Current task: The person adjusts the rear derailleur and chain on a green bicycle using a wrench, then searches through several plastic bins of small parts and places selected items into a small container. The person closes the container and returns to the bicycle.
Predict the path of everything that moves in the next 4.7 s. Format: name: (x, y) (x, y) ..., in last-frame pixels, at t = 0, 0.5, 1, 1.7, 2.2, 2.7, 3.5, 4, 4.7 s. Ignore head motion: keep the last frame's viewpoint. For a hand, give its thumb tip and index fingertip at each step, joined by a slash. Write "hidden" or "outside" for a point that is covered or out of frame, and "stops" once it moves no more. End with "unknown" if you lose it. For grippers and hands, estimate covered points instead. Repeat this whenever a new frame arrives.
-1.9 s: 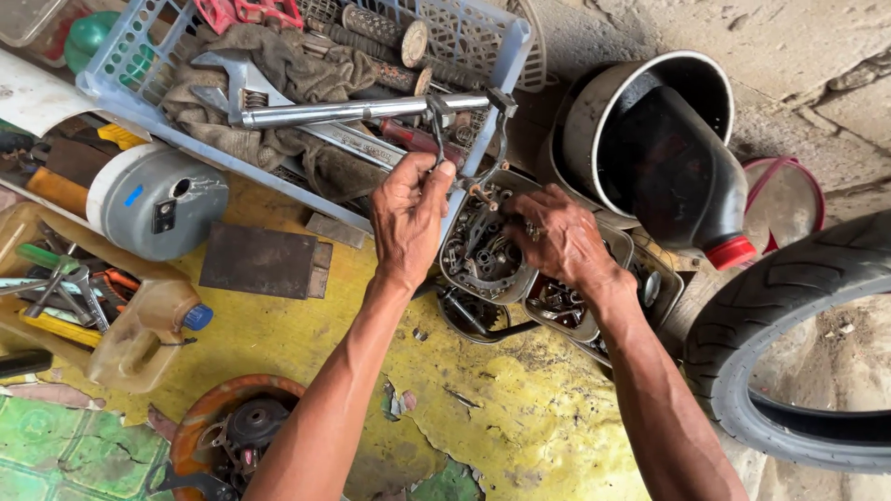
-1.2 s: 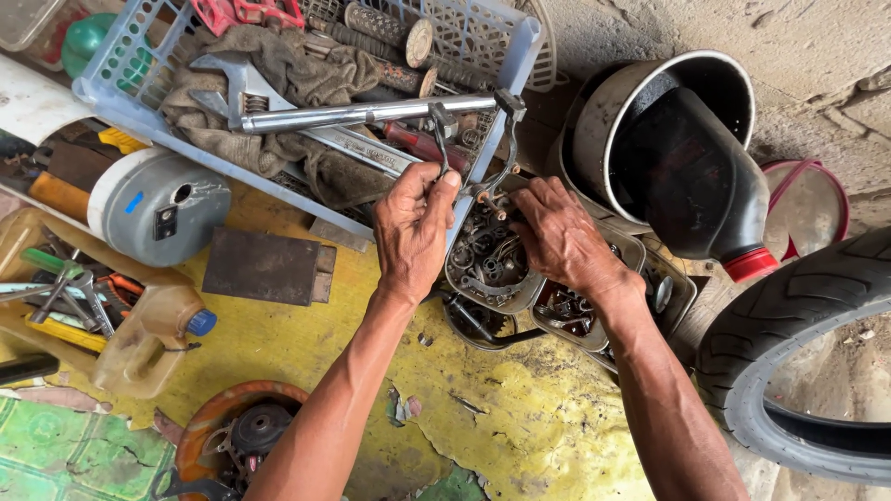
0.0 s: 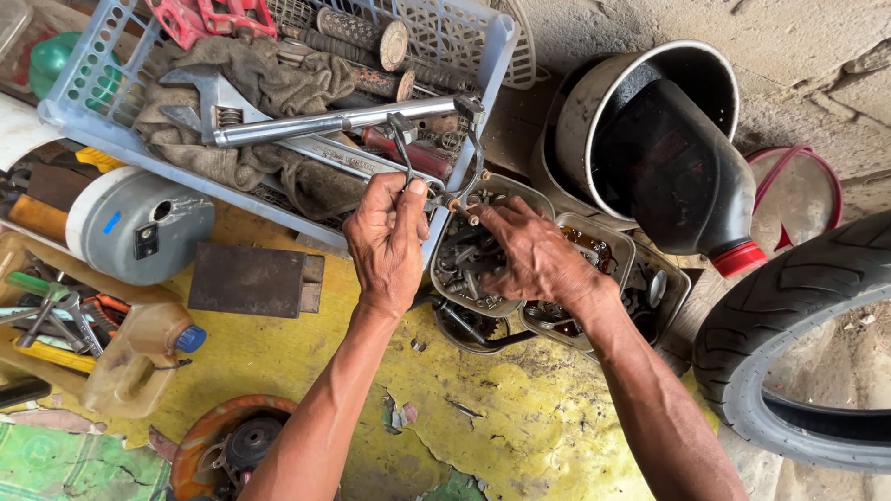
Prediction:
right hand: (490, 290)/(474, 206) (495, 234)/(486, 199) (528, 218)/(519, 205) (576, 271)/(530, 259) (561, 256)/(502, 227) (559, 240)/(509, 201) (515, 281)/(501, 262) (521, 292)/(501, 270) (550, 242)/(510, 217)

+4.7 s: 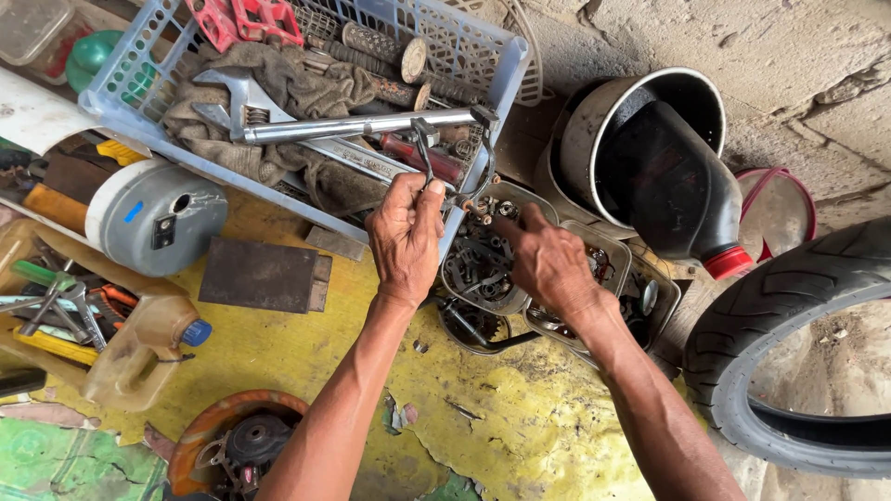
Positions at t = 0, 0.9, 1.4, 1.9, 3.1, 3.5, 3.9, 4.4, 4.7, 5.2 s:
metal bicycle brake caliper: (457, 167) (458, 166) (456, 170) (457, 165) (573, 237) (535, 244) (533, 237) stops
left hand: (439, 184)/(440, 196) (438, 184)/(441, 198) (439, 186)/(441, 196) (439, 184)/(441, 193) (536, 235)/(523, 248) (482, 209)/(472, 200) (479, 217)/(468, 180) (511, 217)/(497, 175) (527, 219)/(498, 169) (534, 227)/(502, 173)
right hand: (553, 249)/(514, 226) (510, 272)/(480, 249) (563, 245)/(543, 211) (542, 303)/(501, 275) (629, 380)/(642, 389) (631, 371)/(649, 378) (613, 341)/(608, 330) (595, 324)/(585, 288) (602, 317)/(599, 285) (556, 316)/(558, 301)

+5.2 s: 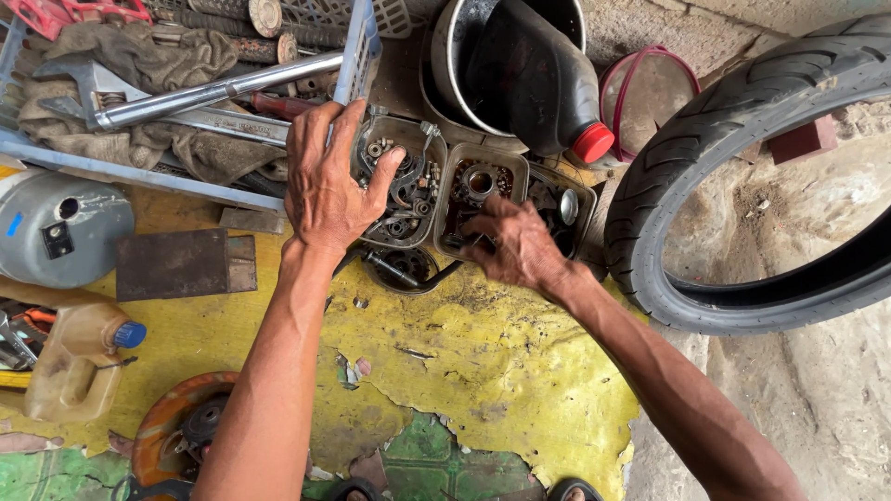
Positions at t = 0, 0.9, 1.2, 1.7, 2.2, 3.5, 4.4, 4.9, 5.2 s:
plastic tub of dark chain and parts: (558, 216) (558, 216) (558, 216) (558, 216) (558, 216) (547, 227) (520, 276) (503, 311) (510, 313)
threaded metal bearing ring: hidden (473, 207) (478, 204) (481, 206) (473, 213) (489, 240) stops
dark bicycle chain: (540, 252) (540, 252) (540, 252) (540, 252) (540, 252) (540, 252) (540, 252) (540, 252) (510, 335)
left hand: (402, 150)/(359, 103) (403, 150)/(361, 103) (401, 149)/(361, 105) (402, 149)/(362, 105) (401, 151)/(362, 108) (400, 158)/(357, 115) (396, 162)/(354, 125) (472, 277)/(451, 261) (467, 343)/(460, 299)
right hand: (476, 243)/(477, 228) (493, 208)/(487, 213) (500, 208)/(491, 211) (498, 217)/(492, 215) (494, 233)/(484, 222) (554, 268)/(543, 265) (531, 320)/(504, 318) (527, 308)/(531, 279) (503, 353)/(500, 268)

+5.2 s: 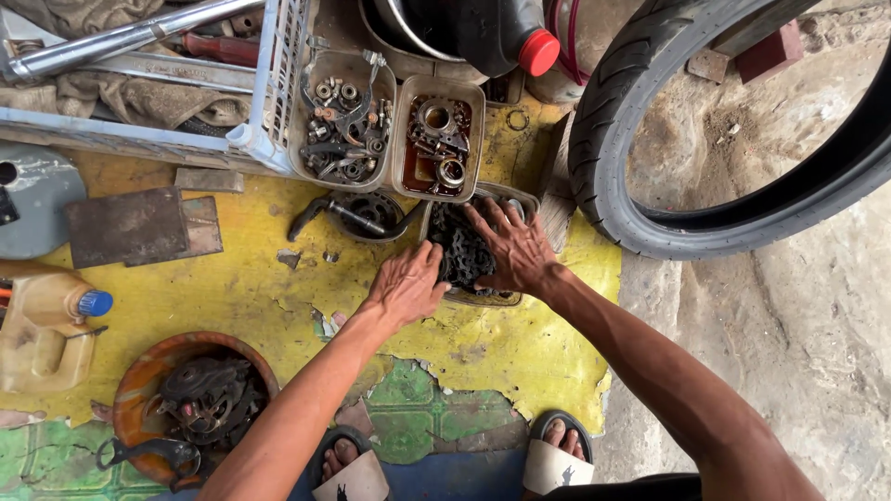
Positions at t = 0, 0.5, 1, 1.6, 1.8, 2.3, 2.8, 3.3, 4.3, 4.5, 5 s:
dark bicycle chain: (466, 253) (465, 251) (460, 250) (465, 261) (464, 259) (490, 281) (471, 275) (469, 273) (494, 276) (496, 277) (490, 273)
left hand: (441, 285)/(432, 244) (450, 280)/(428, 229) (445, 284)/(426, 226) (446, 276)/(445, 232) (443, 286)/(445, 246) (439, 294)/(451, 252) (436, 288)/(444, 263) (439, 285)/(443, 266) (482, 302)/(493, 246) (478, 298)/(507, 252) (459, 280)/(496, 258)
right hand: (477, 291)/(468, 207) (470, 280)/(474, 214) (447, 269)/(460, 207) (456, 286)/(470, 244) (449, 270)/(463, 228) (456, 241)/(465, 207) (479, 254)/(466, 242) (475, 259)/(457, 244) (514, 237)/(517, 229) (524, 213)/(522, 214) (523, 212)/(528, 218)

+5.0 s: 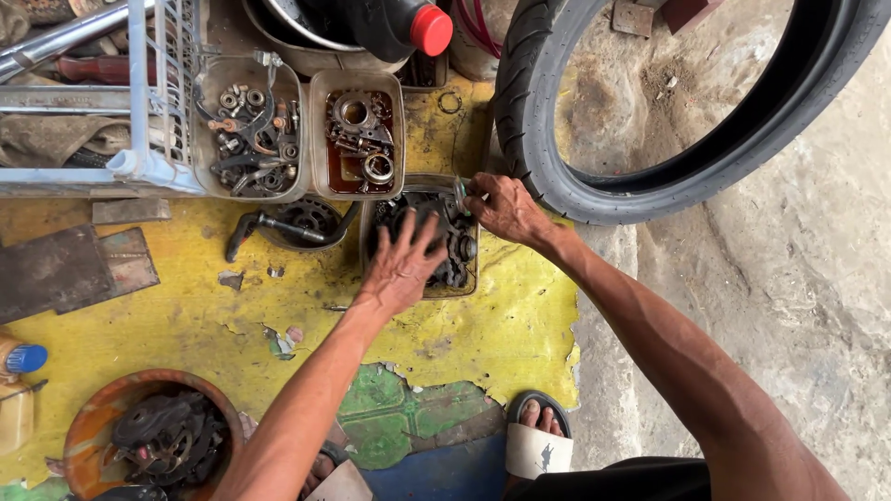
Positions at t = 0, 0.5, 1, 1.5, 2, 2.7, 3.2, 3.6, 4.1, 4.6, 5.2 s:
shiny round metal cap: (462, 196) (444, 199) (456, 203) (456, 203) (456, 203) (456, 203) (456, 203) (456, 203) (456, 203) (456, 203) (458, 211)
dark bicycle chain: (445, 262) (427, 254) (433, 252) (437, 249) (425, 239) (420, 239) (422, 236) (418, 235) (420, 235) (421, 238) (432, 244)
left hand: (414, 274)/(449, 246) (389, 251)/(403, 226) (417, 273)/(453, 260) (423, 267)/(451, 256) (388, 270)/(419, 254) (395, 274)/(422, 251) (392, 273)/(413, 256) (392, 271)/(414, 254) (389, 270)/(413, 254) (393, 275)/(414, 258) (410, 248)/(422, 235)
right hand: (465, 195)/(473, 201) (465, 193)/(462, 190) (479, 252)/(485, 243) (477, 213)/(465, 204) (487, 251)/(469, 246) (477, 266)/(444, 241) (429, 295)/(422, 280) (426, 292)/(432, 277) (452, 257)/(454, 268) (478, 215)/(470, 200) (476, 222)/(460, 195)

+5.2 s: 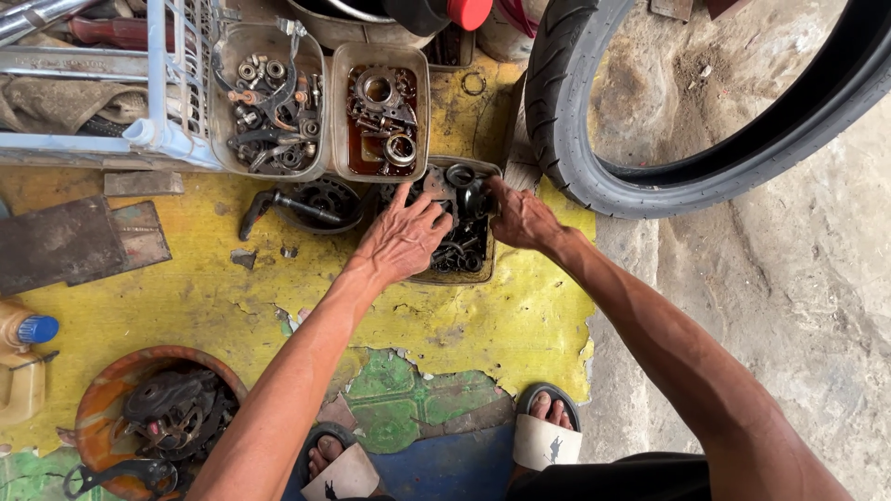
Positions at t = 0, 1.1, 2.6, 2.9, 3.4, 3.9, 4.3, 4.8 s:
shiny round metal cap: (476, 196) hidden (454, 259) stops
left hand: (427, 233)/(439, 220) (435, 224)/(457, 184) (431, 237)/(459, 225) (444, 234)/(452, 195) (426, 247)/(451, 213) (416, 245)/(437, 211) stops
right hand: (493, 209)/(478, 180) (483, 236)/(481, 224) (498, 244)/(485, 192) (494, 250)/(485, 202) (499, 246)/(484, 210) (484, 253)/(483, 200) (482, 259)/(480, 196) (483, 250)/(487, 202)

